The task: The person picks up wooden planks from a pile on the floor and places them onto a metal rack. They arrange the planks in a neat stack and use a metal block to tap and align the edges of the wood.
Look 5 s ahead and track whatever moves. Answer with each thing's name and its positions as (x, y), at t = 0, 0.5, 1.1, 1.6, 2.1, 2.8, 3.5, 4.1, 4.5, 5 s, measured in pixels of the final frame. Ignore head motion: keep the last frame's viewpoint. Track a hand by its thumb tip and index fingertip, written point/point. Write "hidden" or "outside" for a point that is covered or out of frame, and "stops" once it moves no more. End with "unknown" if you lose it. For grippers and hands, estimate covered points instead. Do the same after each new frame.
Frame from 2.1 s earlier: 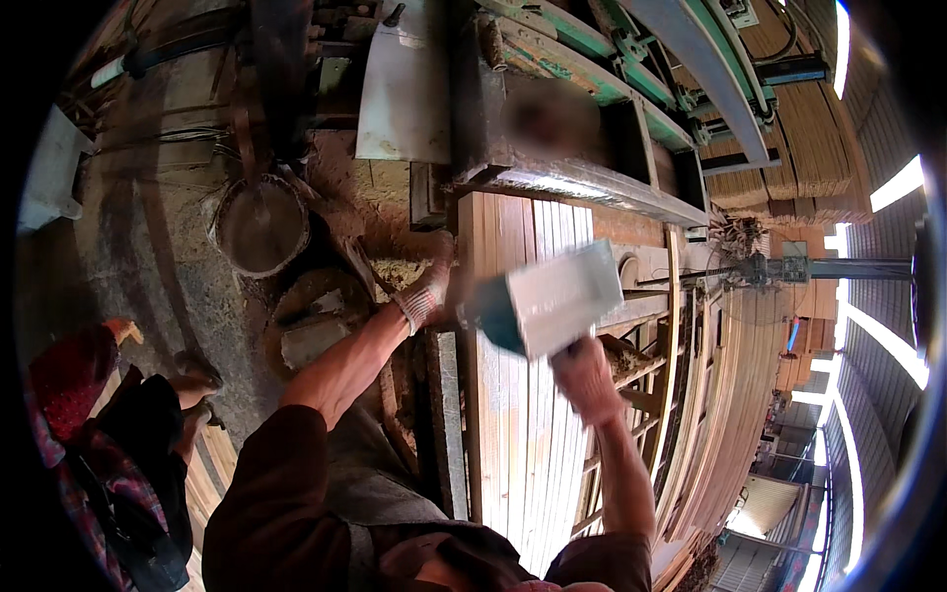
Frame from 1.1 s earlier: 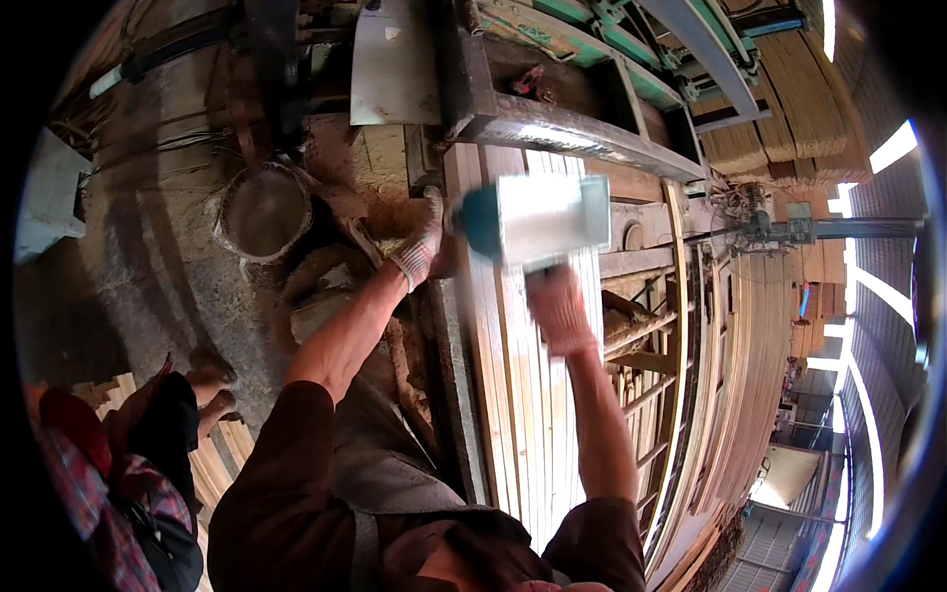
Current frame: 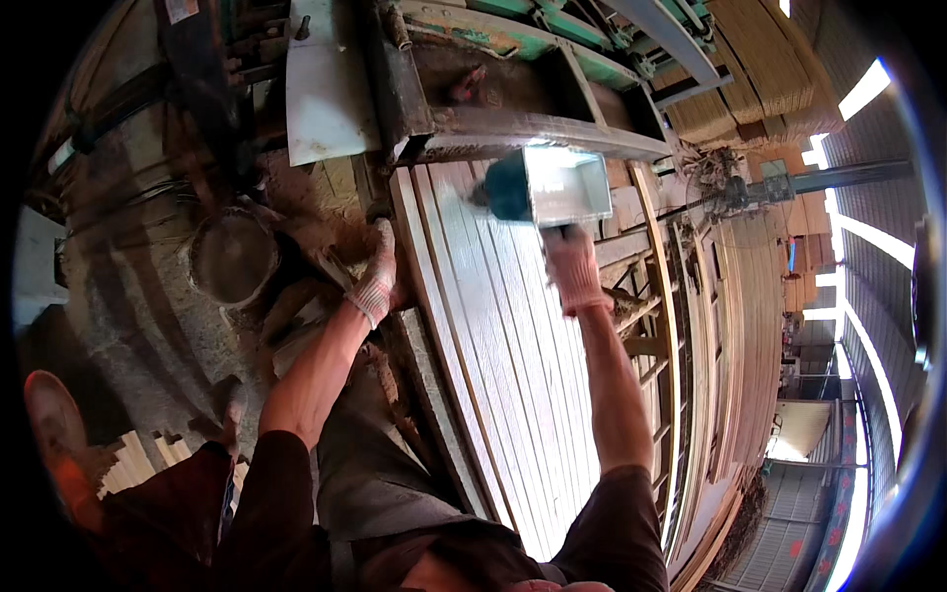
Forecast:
teal glue roller box: (549, 186) (579, 169) (585, 304) (607, 537) (604, 534) outside outside outside outside outside
left hand: (383, 219)/(429, 230) (394, 267)/(393, 263) (321, 366)/(343, 359) (402, 482)/(389, 469) (430, 562)/(421, 550) outside outside outside outside outside
right hand: (544, 227)/(547, 242) (565, 201)/(577, 209) (576, 351)/(582, 338) (602, 553)/(603, 541) (597, 552)/(597, 547) outside outside outside outside outside

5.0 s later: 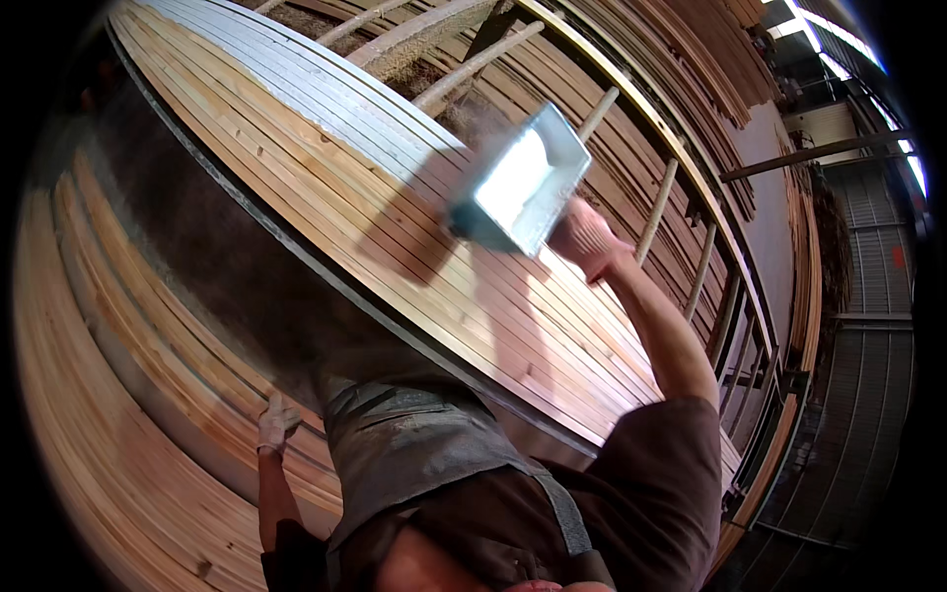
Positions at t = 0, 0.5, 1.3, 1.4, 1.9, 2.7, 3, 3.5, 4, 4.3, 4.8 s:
teal glue roller box: (521, 182) (628, 282) (718, 422) (720, 414) (716, 419) (742, 461) (730, 481) (691, 457) (700, 479) (719, 491) (732, 474)
left hand: (273, 393)/(289, 402) (381, 463)/(392, 464) (516, 508)/(516, 508) (524, 512)/(524, 515) (540, 526)/(542, 529) (608, 530)/(599, 530) (599, 542)/(592, 544) (588, 535)/(588, 531) (593, 540)/(590, 539) (613, 530)/(606, 529) (609, 539)/(607, 543)
right hand: (562, 226)/(552, 212) (656, 317)/(652, 309) (718, 438)/(712, 429) (718, 434)/(713, 427) (713, 433)/(713, 425) (743, 476)/(742, 471) (732, 489)/(731, 484) (696, 457)/(695, 456) (703, 487)/(701, 485) (720, 498)/(719, 491) (731, 485)/(732, 479)

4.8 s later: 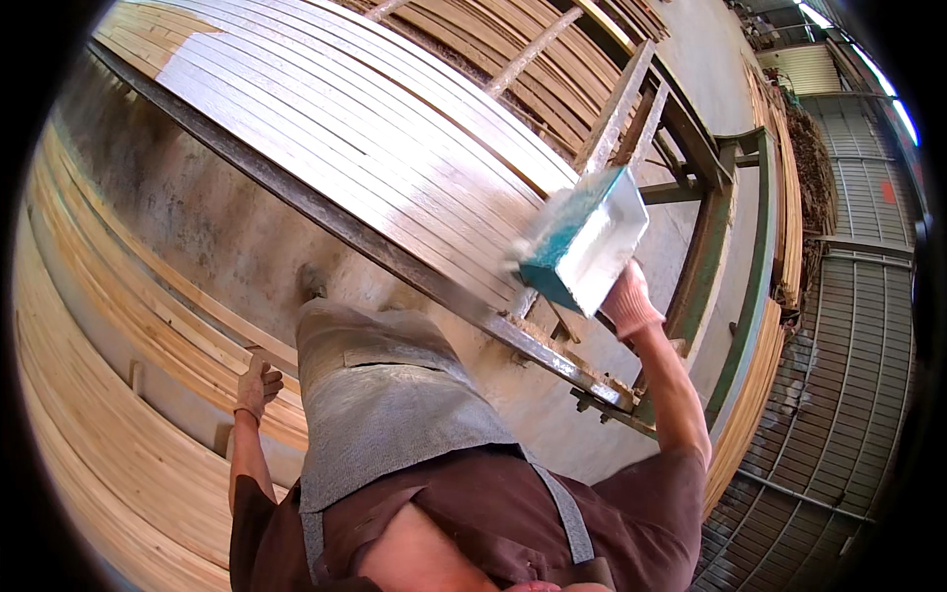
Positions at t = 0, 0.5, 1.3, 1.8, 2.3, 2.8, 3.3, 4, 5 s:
teal glue roller box: (583, 241) (614, 252) (361, 67) outside hidden hidden (305, 144) outside hidden
left hand: (260, 350)/(269, 367) (266, 359)/(276, 371) (184, 358)/(200, 372) (108, 218)/(127, 231) (82, 226)/(97, 233) (83, 159)/(92, 172) (108, 123)/(113, 142) (55, 194)/(62, 206) unknown
right hand: (592, 277)/(590, 260) (611, 284)/(604, 267) (370, 99)/(369, 93) (166, 2)/(170, 4) unknown

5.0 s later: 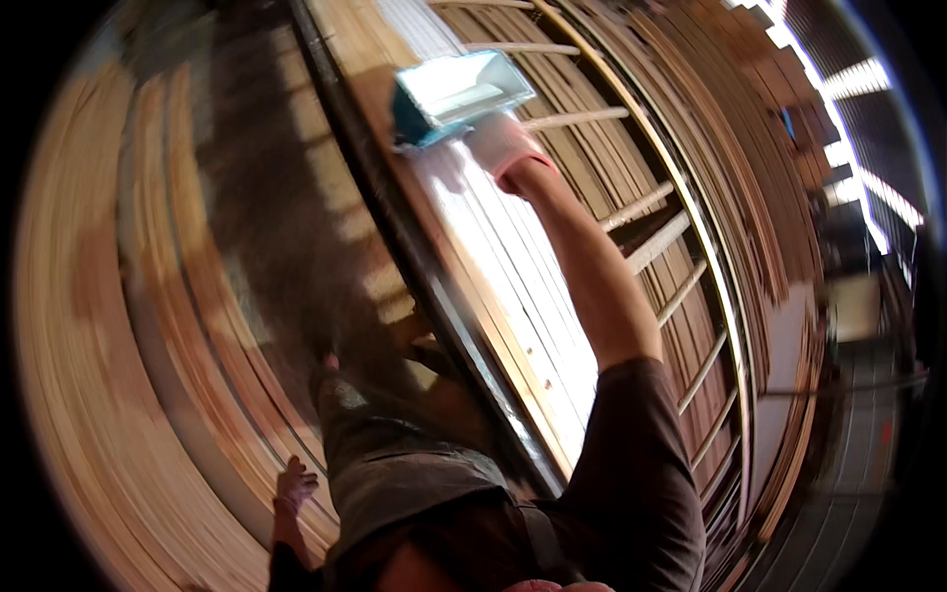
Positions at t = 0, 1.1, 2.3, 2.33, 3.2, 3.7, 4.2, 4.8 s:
teal glue roller box: (460, 96) (608, 537) (511, 263) (515, 299) (629, 364) (520, 100) (566, 287) (445, 42)
left hand: (292, 454)/(305, 466) (349, 354)/(343, 369) (290, 280)/(297, 299) (292, 286)/(295, 302) (282, 308)/(280, 330) (312, 133)/(318, 139) (407, 61)/(421, 44) (317, 13)/(319, 8)
right hand: (464, 134)/(469, 130) (598, 558)/(606, 547) (517, 316)/(521, 312) (529, 343)/(532, 339) (607, 392)/(606, 386) (512, 133)/(512, 135) (552, 313)/(553, 306) (447, 55)/(451, 58)

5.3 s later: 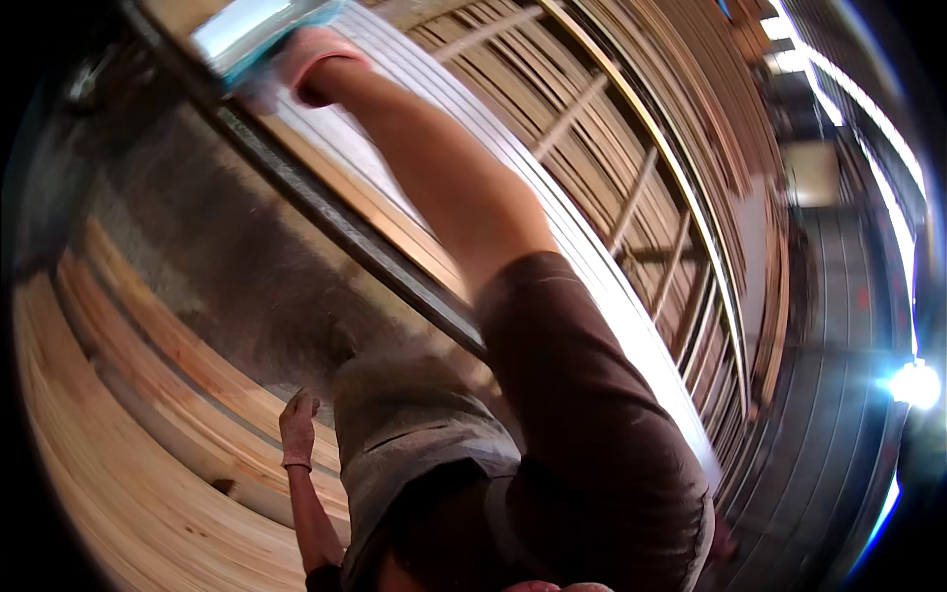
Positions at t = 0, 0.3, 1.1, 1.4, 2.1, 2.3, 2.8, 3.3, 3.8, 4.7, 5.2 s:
teal glue roller box: (263, 30) (337, 145) (618, 390) (525, 232) outside outside hidden hidden (314, 162) outside hidden
left hand: (305, 394)/(313, 398) (298, 386)/(302, 389) (275, 363)/(277, 369) (196, 357)/(205, 366) (133, 240)/(141, 247) (130, 247)/(140, 256) (85, 199)/(94, 204) (84, 172)/(78, 181) (124, 133)/(127, 143) (79, 163)/(76, 170) (68, 165)/(63, 173)
right hand: (295, 74)/(303, 74) (376, 223)/(386, 213) (605, 410)/(607, 401) (527, 275)/(527, 267) outside outside unknown

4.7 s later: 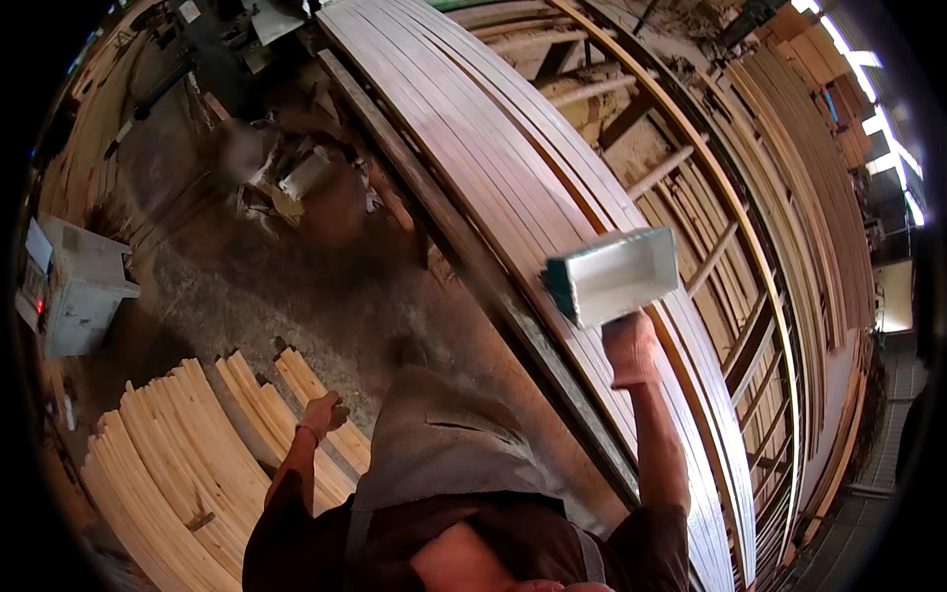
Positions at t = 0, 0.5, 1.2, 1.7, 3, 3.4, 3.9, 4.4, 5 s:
teal glue roller box: (613, 277) (468, 73) (336, 159) (331, 180) hidden hidden hidden hidden hidden
bunch of long glue-coated wooden planks: (703, 370) (703, 370) (703, 370) (703, 370) (600, 240) (589, 271) (668, 224) (699, 230) (664, 194)
left hand: (339, 394)/(338, 406) (300, 371)/(294, 381) (288, 359)/(301, 369) (246, 371)/(261, 384) (311, 260)/(309, 281) (332, 239)/(331, 258) (316, 259)/(309, 268) (331, 243)/(329, 240) (335, 238)/(329, 245)
right hand: (603, 317)/(610, 316) (465, 104)/(484, 107) (336, 178)/(341, 173) (339, 207)/(344, 202) (608, 185)/(610, 197) (588, 206)/(580, 212) (669, 131)/(667, 145) (636, 171)/(620, 175) (668, 178)/(651, 184)

